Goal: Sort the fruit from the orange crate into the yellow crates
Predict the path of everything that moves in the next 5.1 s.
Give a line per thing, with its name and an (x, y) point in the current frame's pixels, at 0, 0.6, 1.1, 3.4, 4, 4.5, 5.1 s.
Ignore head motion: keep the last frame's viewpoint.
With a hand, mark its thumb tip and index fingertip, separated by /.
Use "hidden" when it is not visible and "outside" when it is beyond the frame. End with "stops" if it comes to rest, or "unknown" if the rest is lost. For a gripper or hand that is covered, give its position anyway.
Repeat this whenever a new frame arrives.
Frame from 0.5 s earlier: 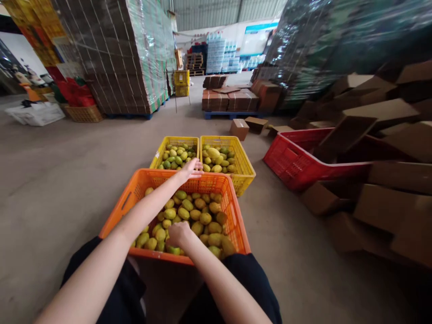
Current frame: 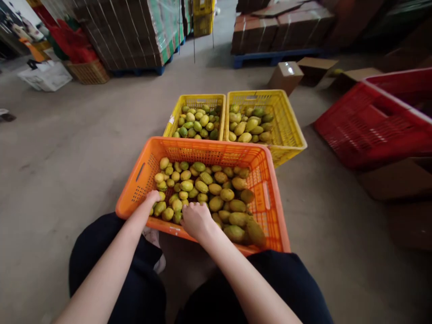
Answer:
smooth yellow lemon: hidden hidden (194, 176) (217, 179) (213, 181) (212, 177) (214, 187)
large yellow-green blemished lemon: hidden hidden hidden (166, 180) (177, 158) (175, 174) (177, 184)
left hand: (164, 194)/(163, 192) (165, 184)/(166, 178) (180, 164)/(186, 150) (168, 183)/(167, 175) (163, 153)/(175, 149) (171, 156)/(180, 158) (176, 162)/(190, 171)
right hand: (187, 214)/(187, 212) (190, 212)/(191, 207) (211, 162)/(196, 167) (225, 164)/(220, 167) (217, 162)/(209, 168) (223, 156)/(209, 163) (224, 166)/(209, 171)

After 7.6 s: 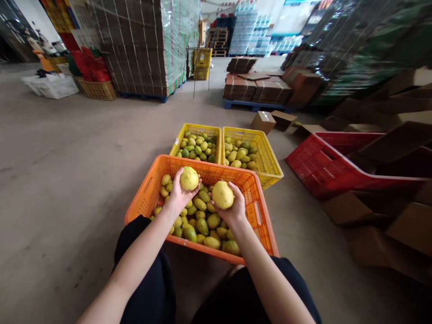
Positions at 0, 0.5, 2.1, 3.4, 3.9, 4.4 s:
smooth yellow lemon: (223, 194) (223, 195) hidden (196, 185) (196, 184) (213, 186)
large yellow-green blemished lemon: (189, 178) (194, 176) (197, 207) (219, 190) (225, 192) (257, 188)
right hand: (227, 183)/(221, 183) (226, 183)/(221, 184) (190, 216)/(194, 198) (227, 179)/(224, 181) (236, 180)/(226, 178) (268, 181)/(259, 176)

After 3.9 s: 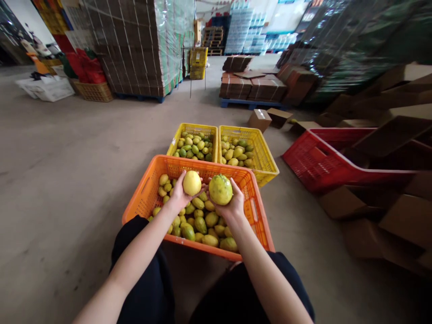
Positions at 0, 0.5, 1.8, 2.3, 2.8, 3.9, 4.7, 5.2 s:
smooth yellow lemon: (192, 183) (209, 184) hidden hidden hidden hidden hidden hidden
large yellow-green blemished lemon: (220, 190) (251, 184) hidden hidden hidden hidden hidden hidden
left hand: (186, 171)/(198, 174) (203, 165)/(206, 173) (174, 222)/(173, 215) (165, 228)/(165, 224) (181, 210)/(181, 198) (195, 202)/(190, 206) (187, 200)/(184, 204) unknown
right hand: (230, 178)/(221, 176) (262, 178)/(253, 173) unknown

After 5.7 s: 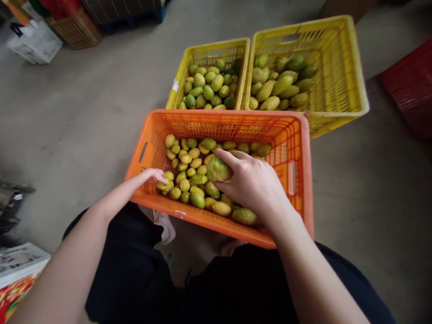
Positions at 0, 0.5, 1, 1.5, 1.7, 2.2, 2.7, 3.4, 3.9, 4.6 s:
bumpy green lemon: (219, 168) (204, 162) (208, 144) (208, 144) (205, 149) (209, 152) (218, 156) (220, 154) (219, 155) (210, 163)
small yellow lemon: hidden (159, 150) (171, 141) (169, 143) (162, 147) (181, 148) (183, 153) (184, 149) (179, 147) (168, 159)
right hand: (217, 178)/(215, 152) (194, 171)/(206, 149) (191, 156)/(211, 127) (189, 159)/(212, 126) (191, 156)/(205, 133) (220, 131)/(202, 147) (225, 143)/(208, 153) (229, 145)/(210, 152) (229, 136)/(217, 142) (213, 147)/(208, 142)

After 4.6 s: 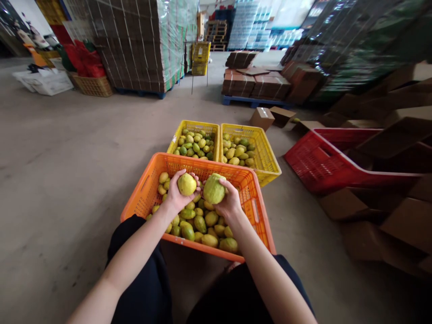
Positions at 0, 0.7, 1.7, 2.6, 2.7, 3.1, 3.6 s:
right hand: (217, 180)/(213, 177) (208, 191)/(213, 177) (201, 200)/(213, 183) (222, 179)/(218, 180) (222, 179)/(216, 181) (226, 175)/(218, 175) (225, 176)/(213, 173)

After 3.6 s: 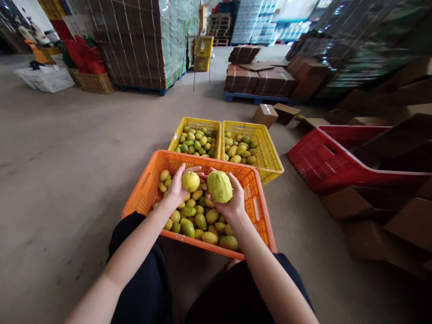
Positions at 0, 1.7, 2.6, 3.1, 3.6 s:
bumpy green lemon: (219, 186) (234, 174) hidden hidden hidden
left hand: (186, 166)/(197, 167) (172, 186)/(165, 188) (151, 213)/(151, 203) (164, 227)/(163, 213) (166, 224)/(165, 217)
right hand: (225, 173)/(214, 170) (243, 161)/(233, 163) (229, 261)/(219, 255) (230, 257)/(223, 255) (208, 223)/(209, 220)

